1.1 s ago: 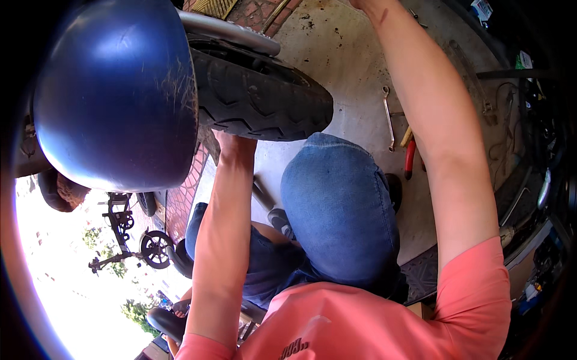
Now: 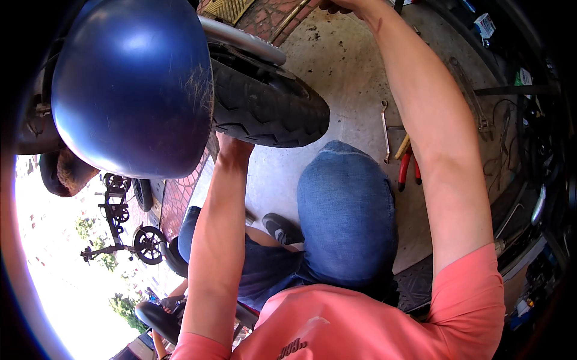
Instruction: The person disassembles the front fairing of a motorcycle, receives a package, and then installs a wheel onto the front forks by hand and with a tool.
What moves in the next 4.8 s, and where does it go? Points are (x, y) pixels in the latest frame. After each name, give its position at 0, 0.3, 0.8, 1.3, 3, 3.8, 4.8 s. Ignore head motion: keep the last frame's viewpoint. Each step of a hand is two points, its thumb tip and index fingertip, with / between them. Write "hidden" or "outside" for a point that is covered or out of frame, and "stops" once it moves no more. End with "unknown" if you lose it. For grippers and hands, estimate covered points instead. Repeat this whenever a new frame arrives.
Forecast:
motorcycle wheel with black tire: (266, 103) (266, 103) (259, 93) (271, 100) (271, 100) (273, 95) (284, 88)
left hand: (259, 108)/(245, 85) (256, 99)/(243, 78) (254, 105)/(247, 83) (254, 98)/(241, 78) (227, 105)/(238, 90) (246, 88)/(243, 89) (249, 89)/(246, 88)
right hand: outside (319, 25)/(319, 28) (282, 125)/(288, 90) outside outside (259, 122)/(251, 67) (274, 110)/(257, 60)

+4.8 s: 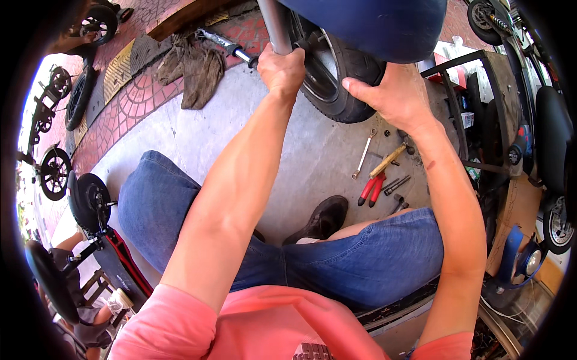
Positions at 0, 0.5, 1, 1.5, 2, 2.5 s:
motorcycle wheel with black tire: (337, 72) (335, 77) (331, 81) (328, 77) (325, 72) (336, 89)
left hand: (297, 53)/(290, 51) (296, 53)/(289, 48) (298, 61)/(296, 53) (267, 47)/(288, 47) (277, 35)/(290, 46) (283, 31)/(292, 49)
right hand: (352, 80)/(368, 41) (349, 79)/(367, 40) (348, 76)/(376, 40) (343, 76)/(376, 41) (339, 76)/(373, 41) (381, 25)/(376, 34)

